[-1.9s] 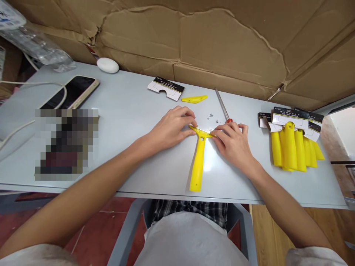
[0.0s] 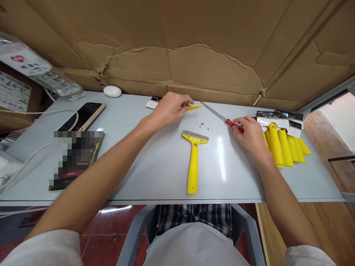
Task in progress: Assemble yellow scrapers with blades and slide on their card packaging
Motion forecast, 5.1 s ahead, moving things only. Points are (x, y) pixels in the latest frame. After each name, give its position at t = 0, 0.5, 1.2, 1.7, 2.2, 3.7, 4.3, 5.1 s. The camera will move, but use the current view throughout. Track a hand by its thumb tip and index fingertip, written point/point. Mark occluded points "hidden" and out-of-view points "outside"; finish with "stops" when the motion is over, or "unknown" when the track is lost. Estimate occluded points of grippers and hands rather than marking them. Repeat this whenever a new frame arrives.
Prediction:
yellow blade cover plate: (192, 108) (195, 117) (193, 132) (194, 130) (194, 134) (194, 140) stops
left hand: (191, 107)/(195, 105) (192, 123)/(199, 103) (198, 129)/(192, 124) (195, 131)/(193, 125) (189, 132)/(192, 131) (187, 139)/(191, 139) (188, 137)/(190, 140) (188, 137)/(188, 142)
right hand: (235, 125)/(232, 122) (215, 137)/(210, 132) (202, 138)/(204, 134) (206, 137)/(204, 137) (202, 139)/(200, 139) (201, 143)/(199, 143) (203, 141)/(200, 142) (203, 141)/(200, 142)

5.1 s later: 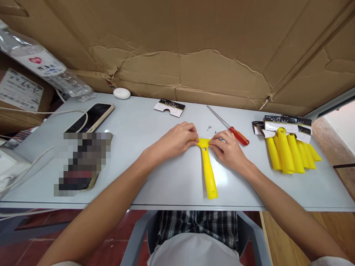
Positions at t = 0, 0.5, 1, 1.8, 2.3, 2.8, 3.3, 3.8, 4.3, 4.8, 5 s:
red-handled screwdriver: (228, 126) (228, 126) (228, 126) (225, 124) (221, 125) (225, 123) stops
left hand: (196, 140)/(196, 145) (171, 114)/(174, 110) (166, 111)/(163, 103) (195, 130)/(197, 129) (188, 125)/(191, 125) (183, 121)/(186, 121) (183, 121)/(186, 121) (181, 120)/(186, 119) (190, 129)/(193, 128) (193, 144)/(196, 137) (193, 143)/(195, 140)
right hand: (211, 144)/(208, 145) (212, 145)/(208, 145) (214, 145)/(209, 145) (221, 135)/(214, 134) (223, 127)/(218, 126) (223, 120)/(217, 122) (215, 127)/(211, 127) (214, 128)/(211, 129) (215, 127)/(213, 129) (205, 137)/(201, 140) (203, 138)/(201, 141)

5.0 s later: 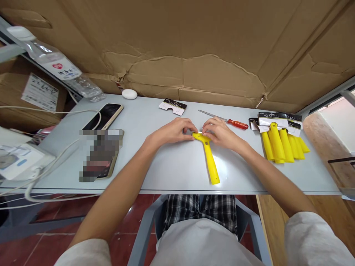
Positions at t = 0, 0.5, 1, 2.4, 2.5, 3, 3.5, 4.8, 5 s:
right hand: (204, 133)/(202, 136) (201, 134)/(199, 136) (212, 134)/(200, 137) (211, 137)/(205, 137) (211, 137)/(205, 137) (213, 136)/(207, 139) (212, 143)/(206, 142) stops

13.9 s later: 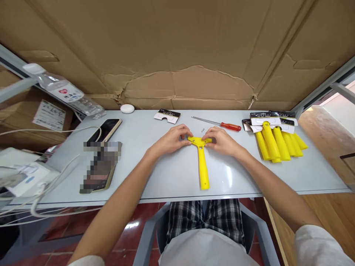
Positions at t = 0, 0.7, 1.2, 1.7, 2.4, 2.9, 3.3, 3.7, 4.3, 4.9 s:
left hand: (193, 142)/(192, 139) (191, 142)/(193, 135) (192, 140)/(194, 138) (194, 142)/(199, 140) (194, 141)/(196, 140) (192, 141)/(193, 141) (192, 141)/(194, 140) (192, 142)/(194, 142) (189, 144)/(190, 141) (211, 165)/(207, 164)
right hand: (205, 144)/(200, 141) (207, 142)/(202, 139) (208, 138)/(206, 138) (198, 154)/(198, 152) (198, 154)/(197, 147) (198, 154)/(197, 150) (198, 154)/(197, 151) (197, 154)/(196, 150) (208, 135)/(205, 133) (211, 133)/(208, 134)

